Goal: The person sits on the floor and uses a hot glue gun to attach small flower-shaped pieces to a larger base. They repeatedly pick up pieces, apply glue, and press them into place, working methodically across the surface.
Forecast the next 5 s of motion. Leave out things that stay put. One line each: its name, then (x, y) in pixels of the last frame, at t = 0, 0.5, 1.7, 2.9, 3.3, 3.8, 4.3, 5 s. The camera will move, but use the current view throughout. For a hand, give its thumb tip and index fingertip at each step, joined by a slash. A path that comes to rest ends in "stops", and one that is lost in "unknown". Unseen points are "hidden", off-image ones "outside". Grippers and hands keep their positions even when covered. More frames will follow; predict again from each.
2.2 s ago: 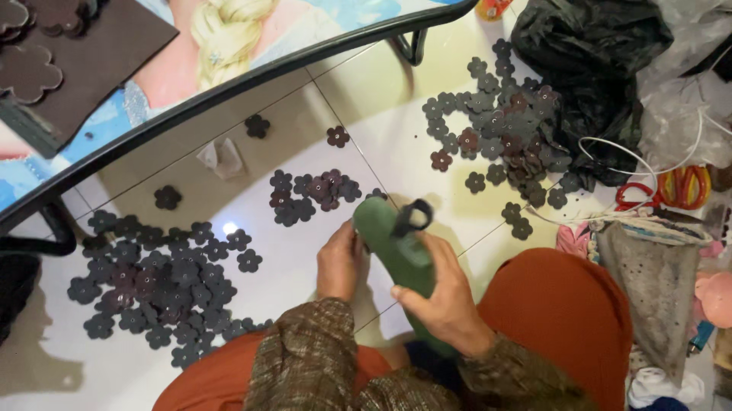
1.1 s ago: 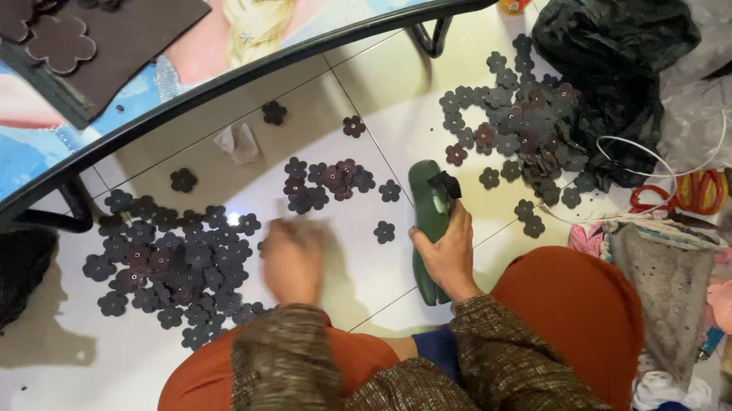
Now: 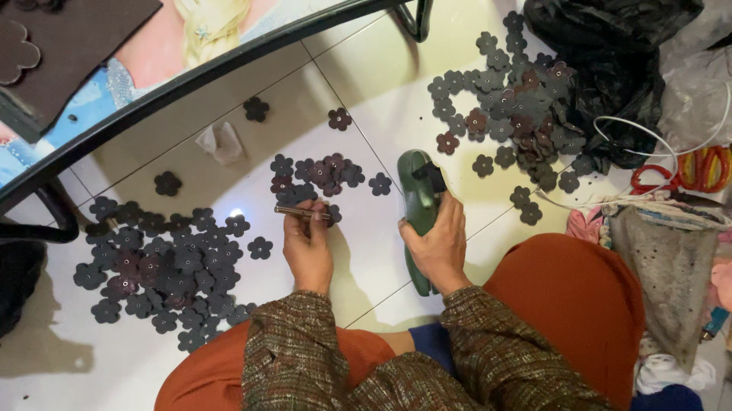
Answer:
green plastic shoe last with black strap: (421, 220) (420, 221) (389, 250) (421, 212) (420, 213) (422, 214) (421, 216) (432, 222)
thin metal punch rod: (302, 212) (302, 212) hidden (346, 187) (344, 189) (349, 186) (377, 192) (360, 186)
small dark leather flower: (331, 215) (330, 215) hidden (280, 235) stops
left hand: (317, 215)/(312, 204) (317, 215)/(312, 204) (334, 223)/(333, 204) (365, 191)/(361, 182) (360, 192)/(354, 181) (365, 190)/(359, 180) (380, 194)/(375, 181) (374, 197)/(375, 185)
right hand: (403, 223)/(442, 187) (402, 224)/(441, 189) (370, 291)/(397, 229) (404, 212)/(447, 180) (402, 215)/(446, 182) (403, 215)/(446, 181) (405, 216)/(447, 176) (407, 261)/(448, 194)

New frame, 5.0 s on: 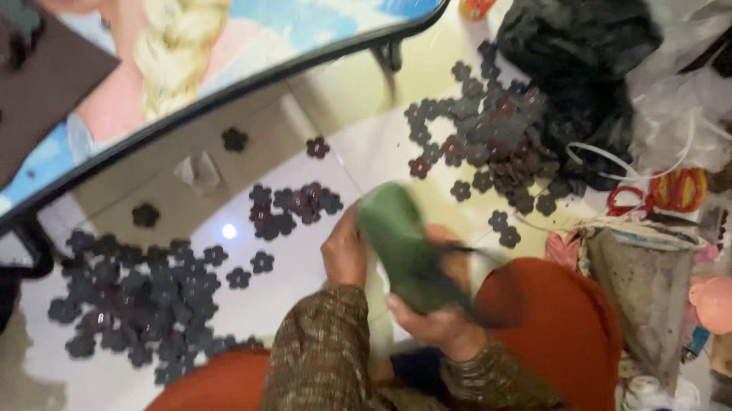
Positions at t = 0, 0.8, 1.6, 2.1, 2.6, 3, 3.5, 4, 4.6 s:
green plastic shoe last with black strap: (408, 251) (416, 232) (409, 228) (410, 228) (409, 228) (409, 229) (407, 229) stops
thin metal punch rod: (343, 210) (326, 204) (235, 221) (276, 215) (300, 222) (255, 217) (284, 218) (299, 242) (311, 245)
small dark leather flower: (357, 214) (343, 222) hidden hidden hidden hidden hidden hidden hidden
small dark leather flower: hidden hidden (249, 234) (330, 244) stops
left hand: (357, 221)/(358, 208) (346, 224)/(328, 230) (267, 234)/(251, 237) (294, 227)/(283, 236) (309, 241)/(294, 241) (279, 227)/(266, 235) (303, 232)/(305, 230) (320, 243)/(310, 236) (325, 248)/(322, 243)
right hand: (385, 291)/(424, 223) (398, 230)/(435, 197) (389, 231)/(430, 198) (389, 230)/(429, 196) (389, 230)/(429, 197) (389, 229)/(430, 197) (388, 230)/(428, 198) (384, 229)/(423, 200) (384, 232)/(423, 202)

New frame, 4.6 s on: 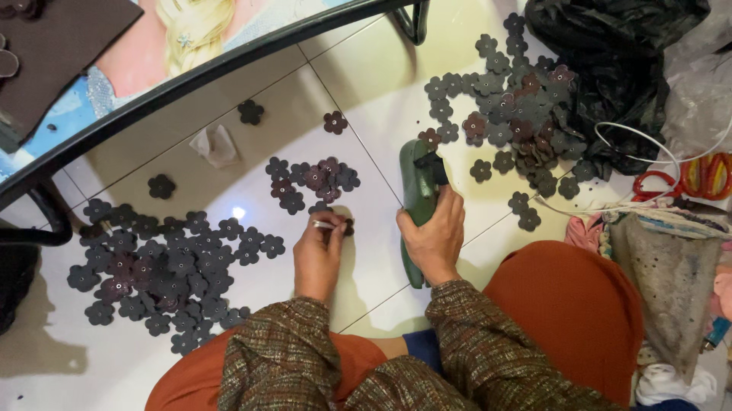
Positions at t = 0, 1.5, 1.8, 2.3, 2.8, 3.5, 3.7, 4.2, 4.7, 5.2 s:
green plastic shoe last with black strap: (420, 211) (426, 238) (414, 239) (403, 235) (399, 237) (396, 238) (396, 251) (366, 257) (418, 228) (404, 223)
thin metal punch rod: (327, 225) (341, 223) (284, 225) (292, 215) (287, 216) (313, 218) (315, 216) (320, 212) (272, 215) (248, 221)
small dark leather flower: (345, 226) (276, 242) hidden hidden hidden hidden hidden hidden hidden hidden
left hand: (342, 227)/(338, 223) (333, 229)/(335, 223) (303, 225)/(302, 219) (308, 213)/(303, 210) (307, 210)/(302, 207) (321, 218)/(320, 208) (322, 216)/(321, 208) (320, 217)/(324, 205) (296, 209)/(283, 214) (274, 223)/(260, 228)
right hand: (401, 213)/(442, 183) (412, 244)/(439, 198) (401, 241)/(420, 201) (388, 240)/(422, 194) (382, 242)/(416, 193) (386, 250)/(415, 199) (385, 305)/(406, 224) (353, 306)/(392, 221) (401, 222)/(416, 198) (386, 229)/(421, 194)

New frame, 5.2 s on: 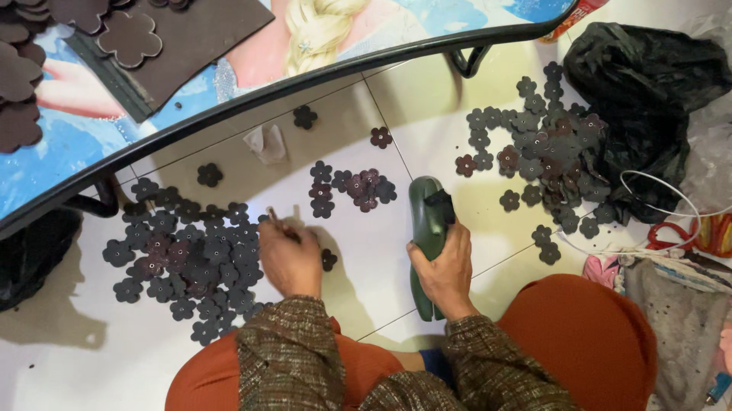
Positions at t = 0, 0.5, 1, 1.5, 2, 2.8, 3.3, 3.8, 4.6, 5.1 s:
green plastic shoe last with black strap: (429, 244) (427, 245) (425, 245) (424, 246) (422, 246) (417, 263) (373, 250) (437, 238) (428, 238) (427, 239)
thin metal punch rod: (279, 223) (301, 219) (312, 219) (306, 219) (309, 218) (338, 223) (312, 217) (284, 211) (313, 214) (307, 215)
small dark leather flower: (323, 207) (343, 223) (339, 222) (338, 223) (338, 223) hidden hidden hidden hidden hidden
small brown leather flower: (320, 192) (320, 192) (320, 192) (320, 192) (320, 192) (320, 192) (320, 192) (320, 192) (344, 220) (347, 221)
left hand: (304, 228)/(289, 231) (326, 218)/(319, 215) (329, 216)/(321, 210) (323, 217)/(315, 212) (324, 219)/(317, 214) (341, 230)/(343, 219) (344, 230)/(346, 218) (304, 208)/(289, 210) (338, 228)/(322, 217) (326, 215)/(321, 209)
right hand: (411, 247)/(448, 218) (410, 246)/(444, 223) (408, 245)/(443, 223) (408, 246)/(441, 228) (407, 246)/(441, 224) (400, 303)/(402, 302) (372, 294)/(389, 242) (418, 237)/(457, 202) (411, 239)/(451, 207) (410, 239)/(449, 204)

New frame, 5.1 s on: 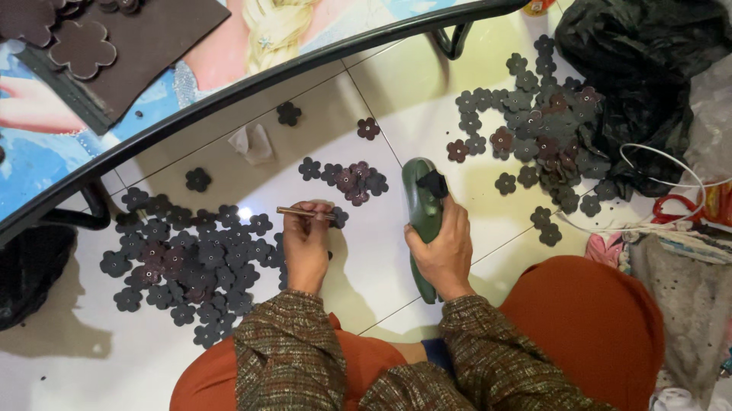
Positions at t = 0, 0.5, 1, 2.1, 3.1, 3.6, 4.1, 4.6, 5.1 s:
green plastic shoe last with black strap: (426, 228) (425, 228) (424, 228) (407, 239) (445, 224) (445, 206) stops
thin metal punch rod: (303, 212) (304, 212) (311, 213) (337, 222) (293, 212) (245, 213) (254, 191) (266, 194) (280, 196)
small dark leather flower: hidden hidden hidden hidden (328, 219) (319, 255) stops
left hand: (322, 211)/(316, 205) (323, 211)/(317, 204) (325, 217)/(322, 210) (341, 227)/(341, 216) (322, 213)/(301, 216) (275, 207)/(258, 220) (285, 183)/(274, 197) (296, 186)/(287, 196) (306, 192)/(298, 204)
right hand: (408, 229)/(446, 191) (408, 231)/(445, 190) (408, 230)/(445, 190) (392, 274)/(415, 225) (428, 217)/(456, 185) (467, 235)/(510, 193) (416, 334)/(427, 268) (377, 347)/(377, 299) (307, 123)/(317, 122)

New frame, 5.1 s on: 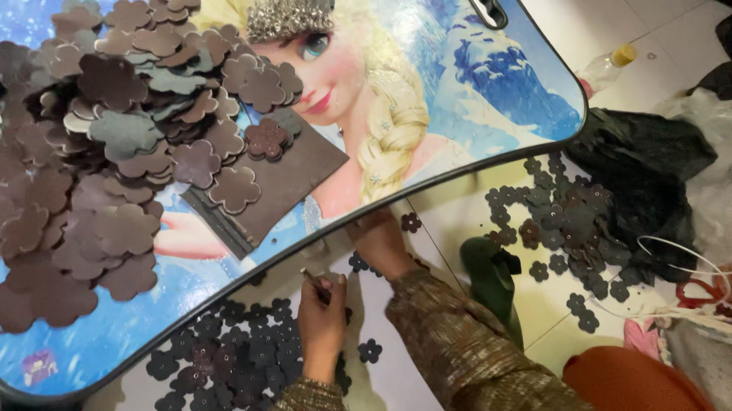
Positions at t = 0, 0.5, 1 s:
right hand: (343, 215)/(351, 213) (351, 234)/(354, 223) (401, 325)/(400, 310)

